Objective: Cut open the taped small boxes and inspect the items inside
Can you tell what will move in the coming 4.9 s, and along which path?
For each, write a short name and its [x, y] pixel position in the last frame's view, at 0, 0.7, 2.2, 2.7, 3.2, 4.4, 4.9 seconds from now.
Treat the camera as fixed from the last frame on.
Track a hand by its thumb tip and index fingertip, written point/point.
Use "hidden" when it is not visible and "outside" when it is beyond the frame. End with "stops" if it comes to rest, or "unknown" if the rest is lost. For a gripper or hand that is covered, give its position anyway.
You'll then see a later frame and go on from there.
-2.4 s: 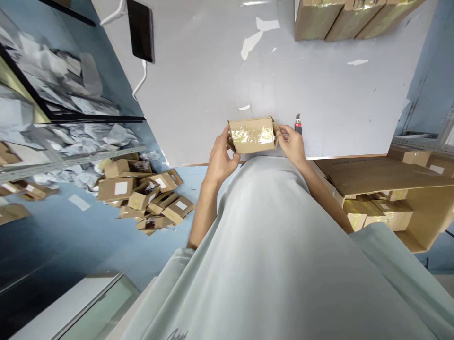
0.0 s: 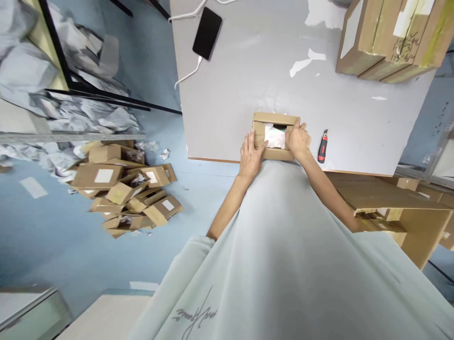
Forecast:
white packing paper: [275, 138] [275, 138] [243, 131] [191, 104] [222, 115] [244, 115] [244, 115]
green and pink product box: hidden [285, 139] [285, 139] [285, 139] [275, 140] [277, 138] [283, 133]
left hand: [263, 155]/[265, 141] [253, 152]/[256, 140] [251, 132]/[250, 126] [201, 97]/[198, 103] [236, 120]/[228, 104] [262, 144]/[269, 127] [268, 142]/[275, 116]
right hand: [285, 129]/[296, 118] [306, 142]/[310, 127] [256, 136]/[256, 121] [254, 137]/[256, 132] [284, 144]/[283, 137] [296, 146]/[291, 134] [306, 143]/[303, 125]

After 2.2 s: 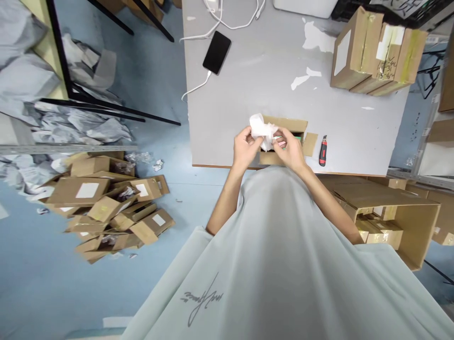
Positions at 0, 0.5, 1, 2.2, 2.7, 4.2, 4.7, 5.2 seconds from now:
small taped cardboard box: [285, 140] [285, 140] [285, 140] [285, 140] [285, 140] [296, 142] [297, 133] [297, 133]
white packing paper: [262, 131] [215, 110] [240, 121] [255, 121] stops
green and pink product box: [297, 138] [297, 138] [280, 144] [281, 142] [289, 136] [271, 91] [273, 101] [303, 141]
left hand: [264, 134]/[261, 130] [215, 105]/[211, 110] [244, 126]/[236, 111] [270, 147]/[276, 132] [280, 143]/[287, 119] [267, 123]/[260, 106] [272, 129]/[276, 124] [288, 147]/[295, 149]
right hand: [269, 138]/[267, 125] [267, 139]/[266, 135] [292, 145]/[290, 139] [301, 148]/[296, 137] [314, 144]/[310, 127] [304, 146]/[297, 142] [310, 128]/[307, 114] [346, 108]/[331, 90]

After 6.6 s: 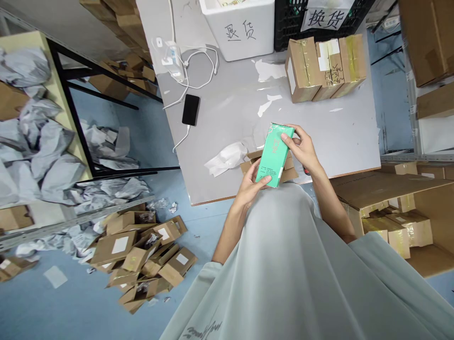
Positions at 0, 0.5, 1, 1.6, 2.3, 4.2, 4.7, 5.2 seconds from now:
green and pink product box: [275, 155] [277, 153] [278, 160] [281, 163] [281, 165] [260, 180] [300, 158] [338, 159]
left hand: [272, 176]/[264, 157] [264, 171]/[269, 167] [272, 174]/[265, 157] [266, 172]/[270, 163] [266, 180]/[270, 167] unknown
right hand: [281, 135]/[280, 127] [291, 132]/[286, 114] [282, 138]/[281, 127] [286, 138]/[283, 129] [291, 137]/[283, 126] [262, 207]/[251, 212] [279, 147]/[285, 132] [299, 139]/[288, 153]

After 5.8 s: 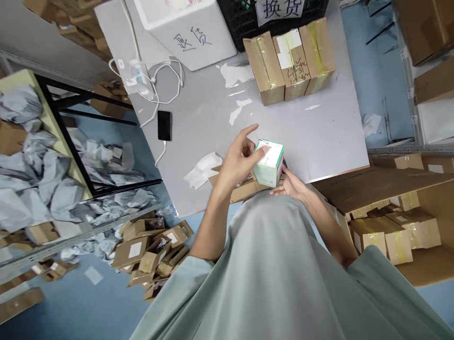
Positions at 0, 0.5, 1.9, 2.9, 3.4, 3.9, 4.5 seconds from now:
small taped cardboard box: [241, 185] [241, 185] [241, 185] [241, 185] [241, 185] [245, 175] [247, 173]
white packing paper: [203, 170] [203, 170] [203, 170] [203, 170] [210, 167] [207, 165] [251, 173]
green and pink product box: [268, 162] [281, 125] outside outside outside hidden hidden
left hand: [267, 148]/[264, 136] [261, 133]/[272, 136] outside [194, 175]/[193, 172] [213, 170]/[204, 166] [195, 183]/[198, 177] [239, 183]/[239, 167]
right hand: [279, 162]/[268, 175] [291, 114]/[288, 114] outside [226, 168]/[230, 161] [222, 191]/[229, 184] [251, 179]/[258, 167] [262, 167]/[264, 162]

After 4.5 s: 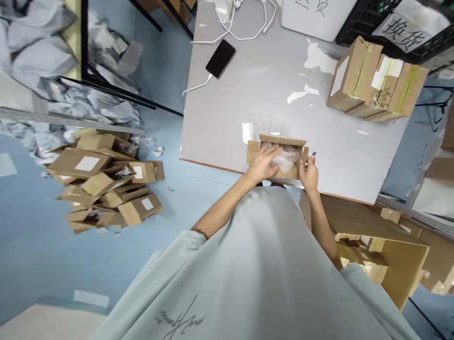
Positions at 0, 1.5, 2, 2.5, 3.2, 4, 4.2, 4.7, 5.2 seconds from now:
small taped cardboard box: [279, 158] [70, 186] [4, 212] hidden hidden hidden hidden hidden hidden
white packing paper: [284, 160] [39, 188] outside hidden hidden hidden hidden hidden hidden
small cardboard box with yellow tape: [407, 92] [407, 92] [407, 92] [407, 92] [407, 92] [407, 92] [407, 92] [407, 92] [399, 97]
left hand: [272, 163]/[280, 149] [29, 202]/[44, 195] outside outside [47, 197]/[55, 195] [223, 170]/[223, 165] [266, 159]/[264, 156] [344, 132]/[342, 132] [366, 117]/[368, 116]
right hand: [301, 160]/[300, 157] [44, 179]/[78, 175] outside unknown

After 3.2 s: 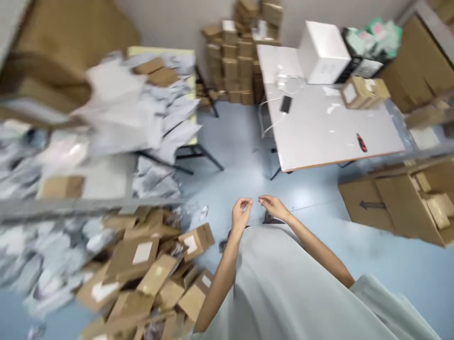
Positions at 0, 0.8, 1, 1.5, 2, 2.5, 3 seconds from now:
small cardboard box with yellow tape: [380, 91] [380, 91] [380, 91] [380, 91] [370, 90] [384, 104] [346, 125]
left hand: [252, 198]/[249, 201] [351, 127]/[344, 130] [366, 114]/[361, 116] [374, 102]/[373, 102] [374, 96]/[374, 95] [371, 104]/[369, 104] [336, 133]/[329, 127]
right hand: [258, 200]/[255, 200] [367, 137]/[359, 140] [380, 128]/[372, 131] [375, 103]/[376, 103] [363, 99]/[368, 98] [380, 113]/[387, 110] [353, 140]/[351, 128]

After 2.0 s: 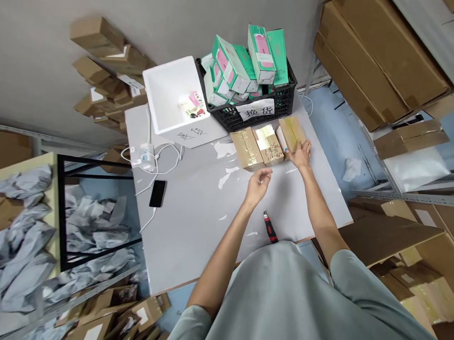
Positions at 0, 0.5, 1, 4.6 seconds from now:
small cardboard box with yellow tape: [292, 135] [310, 167] [225, 239] [227, 235]
left hand: [269, 176]/[271, 173] [259, 197]/[262, 194] [216, 248]/[212, 231] [218, 251]/[221, 240]
right hand: [285, 152]/[300, 141] [307, 182]/[321, 171] [247, 255]/[240, 236] [244, 240]/[248, 226]

